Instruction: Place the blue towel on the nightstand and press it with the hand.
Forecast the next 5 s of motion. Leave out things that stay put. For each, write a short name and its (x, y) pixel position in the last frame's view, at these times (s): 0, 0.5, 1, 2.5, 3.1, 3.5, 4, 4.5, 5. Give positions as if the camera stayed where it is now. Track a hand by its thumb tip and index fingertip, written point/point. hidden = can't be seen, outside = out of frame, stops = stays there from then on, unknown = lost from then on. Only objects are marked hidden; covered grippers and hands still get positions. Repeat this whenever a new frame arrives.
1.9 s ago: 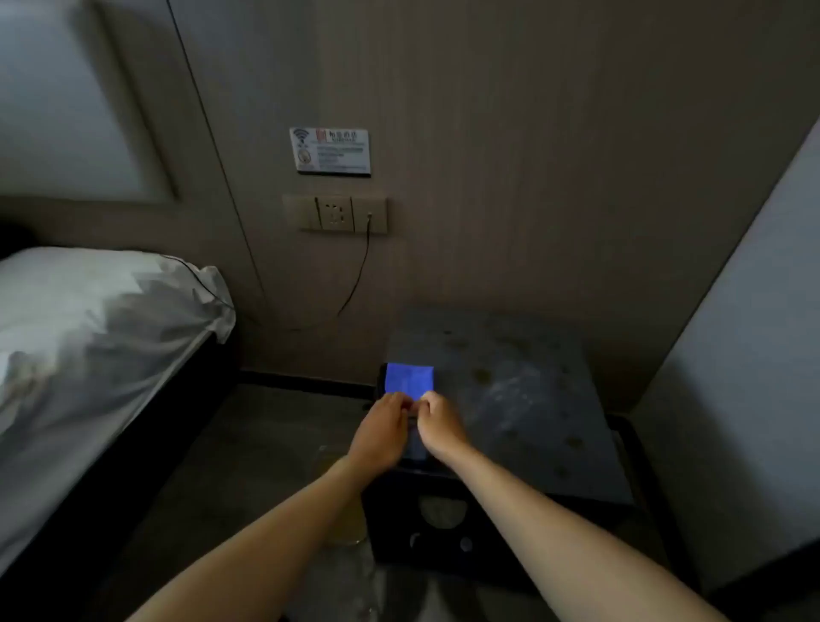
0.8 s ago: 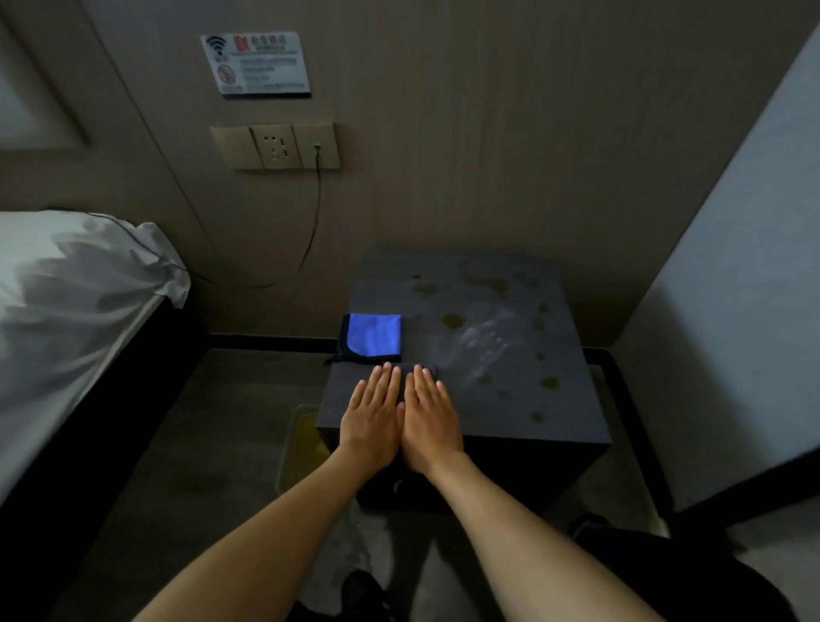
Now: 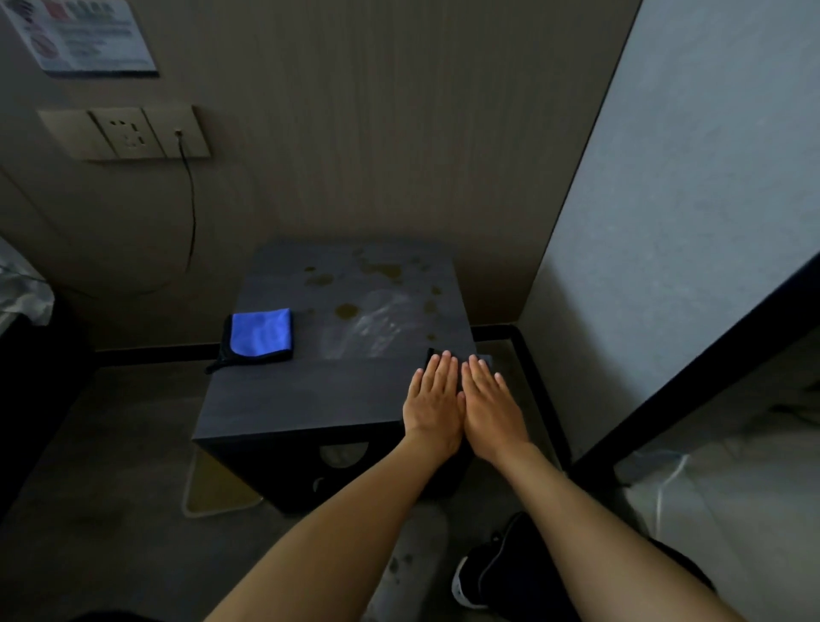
blue and grey towel with black trim: (459, 376) (453, 348) (391, 331) (245, 344) (324, 311) (360, 305) (420, 303) (443, 293) (387, 279)
folded blue towel with black trim: (259, 335) (259, 335) (259, 335) (193, 329) (232, 333) (246, 332) (253, 328) stops
left hand: (460, 392)/(452, 355) (453, 364)/(447, 330) (374, 336)/(367, 309) (183, 350)/(182, 330) (236, 339)/(239, 310) (291, 338)/(263, 316) (410, 310)/(411, 286) (442, 300)/(435, 278) (384, 288)/(377, 267)
right hand: (463, 388)/(468, 359) (457, 357)/(461, 331) (405, 347)/(406, 310) (248, 360)/(251, 318) (334, 327)/(334, 291) (367, 321)/(370, 285) (429, 318)/(430, 283) (445, 299)/(450, 275) (388, 287)/(393, 263)

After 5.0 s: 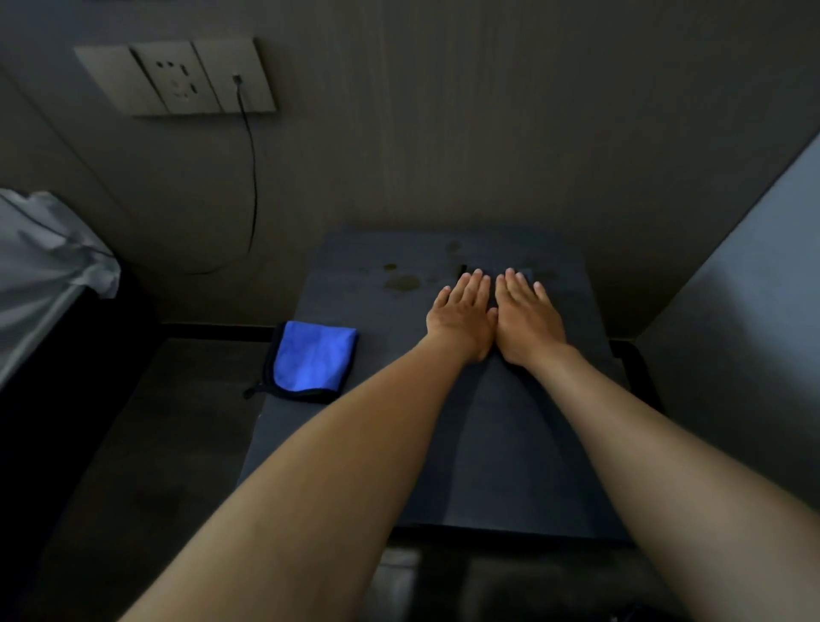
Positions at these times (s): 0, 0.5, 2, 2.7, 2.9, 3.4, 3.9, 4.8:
blue and grey towel with black trim: (495, 294) (371, 288) (511, 255) (549, 250) (488, 244) (365, 243) (356, 243) (543, 243)
left hand: (491, 306)/(482, 274) (369, 301)/(362, 270) (507, 272)/(503, 234) (548, 259)/(538, 231) (485, 256)/(476, 227) (361, 261)/(353, 229) (356, 265)/(344, 229) (541, 257)/(532, 226)
right hand: (496, 305)/(505, 271) (370, 299)/(382, 266) (517, 275)/(522, 232) (554, 261)/(558, 231) (492, 253)/(497, 226) (369, 248)/(374, 223) (362, 249)/(365, 228) (548, 251)/(551, 226)

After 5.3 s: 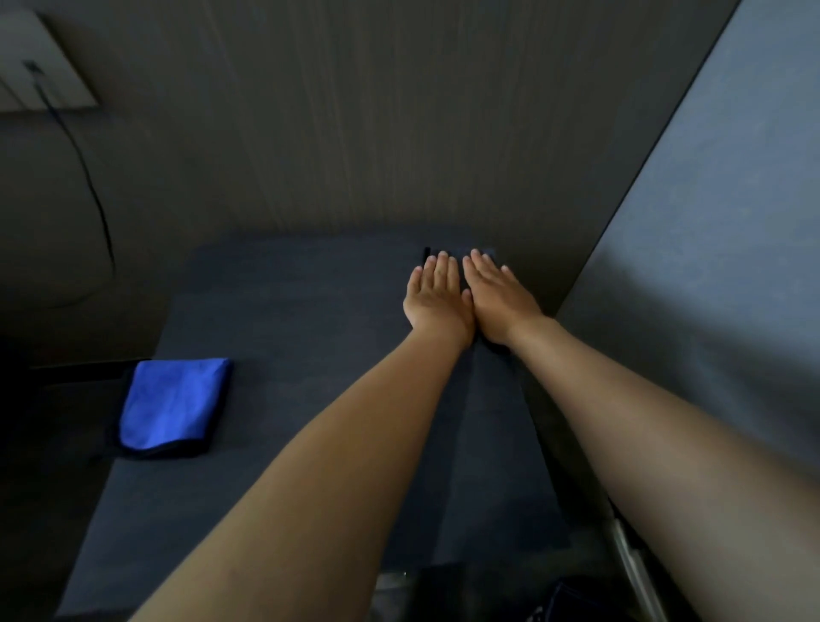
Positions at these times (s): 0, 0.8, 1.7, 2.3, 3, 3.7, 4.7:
blue and grey towel with black trim: (461, 273) (503, 478) (233, 540) (131, 541) (403, 424) (442, 368) (291, 362)
left hand: (463, 286)/(448, 253) (509, 516)/(486, 449) (230, 583)/(217, 510) (127, 584)/(122, 513) (406, 453)/(392, 397) (440, 391)/(427, 343) (286, 381)/(274, 338)
right hand: (469, 285)/(471, 251) (514, 507)/(518, 438) (229, 571)/(250, 488) (119, 583)/(147, 500) (405, 451)/(414, 394) (442, 386)/(451, 340) (290, 383)/(302, 335)

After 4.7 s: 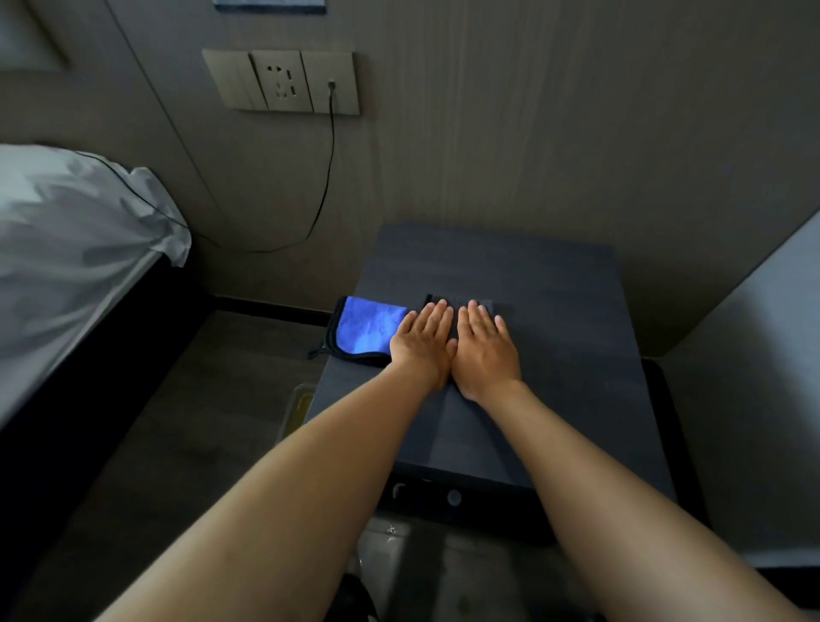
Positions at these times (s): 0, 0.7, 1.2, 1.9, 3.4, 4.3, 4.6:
blue and grey towel with black trim: (456, 322) (439, 277) (403, 274) (395, 251) (588, 269) (613, 458) (586, 475)
left hand: (451, 335)/(445, 302) (435, 288)/(429, 261) (399, 287)/(394, 259) (392, 261)/(386, 237) (585, 278)/(577, 252) (610, 487)/(601, 432) (571, 523)/(573, 449)
right hand: (455, 336)/(467, 304) (438, 287)/(450, 261) (401, 285)/(412, 258) (392, 259)/(404, 236) (592, 277)/(600, 253) (615, 482)/(632, 433) (580, 513)/(599, 447)

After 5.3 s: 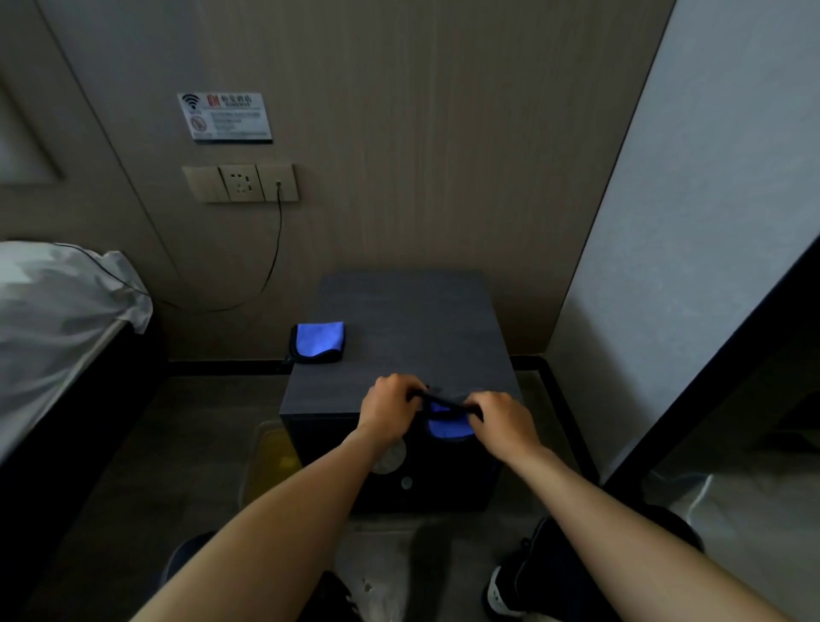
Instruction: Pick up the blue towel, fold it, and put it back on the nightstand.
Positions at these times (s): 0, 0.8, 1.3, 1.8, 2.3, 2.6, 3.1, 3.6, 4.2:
blue and grey towel with black trim: (446, 414) (438, 384) (446, 383) (433, 360) (434, 361) (430, 375) (431, 374) (424, 403) (448, 374)
left hand: (420, 399)/(429, 392) (413, 338)/(400, 340) (377, 411)/(378, 395) (401, 398)/(418, 388) (373, 349)/(360, 350) (379, 385)/(376, 358) (384, 365)/(379, 358) (406, 357)/(423, 341) (403, 328)/(434, 364)
right hand: (469, 412)/(463, 405) (467, 339)/(470, 358) (456, 318)/(438, 332) (470, 302)/(451, 313) (485, 325)/(484, 325) (491, 334)/(503, 328) (485, 366)/(490, 369) (429, 400)/(430, 395) (443, 328)/(443, 338)

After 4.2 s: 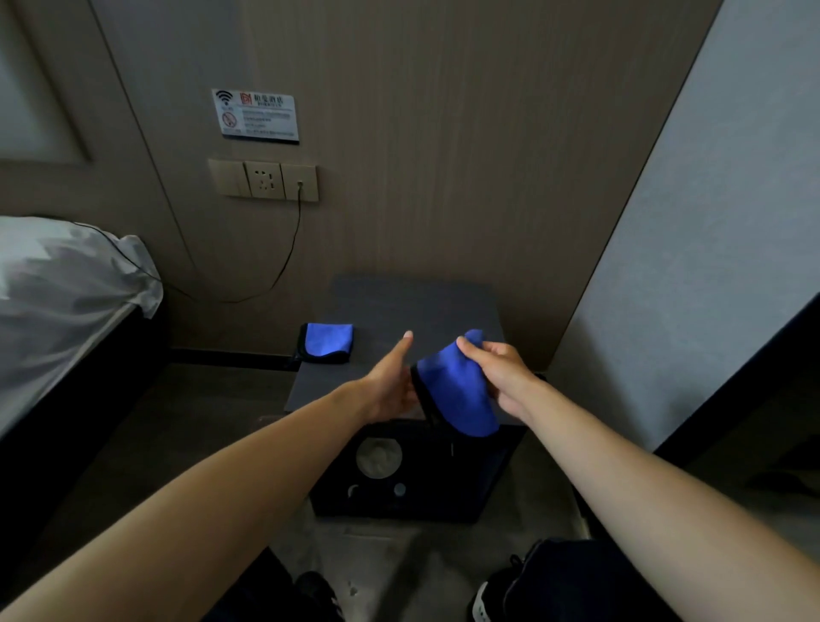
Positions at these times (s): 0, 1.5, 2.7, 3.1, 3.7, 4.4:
blue and grey towel with black trim: (456, 386) (462, 361) (476, 302) (476, 298) stops
left hand: (416, 338)/(443, 375) (443, 341)/(434, 340) (464, 299)/(458, 278) (468, 296)/(464, 282) (472, 298)/(463, 284) (425, 292)/(414, 282)
right hand: (455, 341)/(453, 351) (491, 335)/(489, 339) (491, 301)/(494, 287) (484, 299)/(488, 291) (475, 301)/(485, 289) (431, 293)/(441, 282)

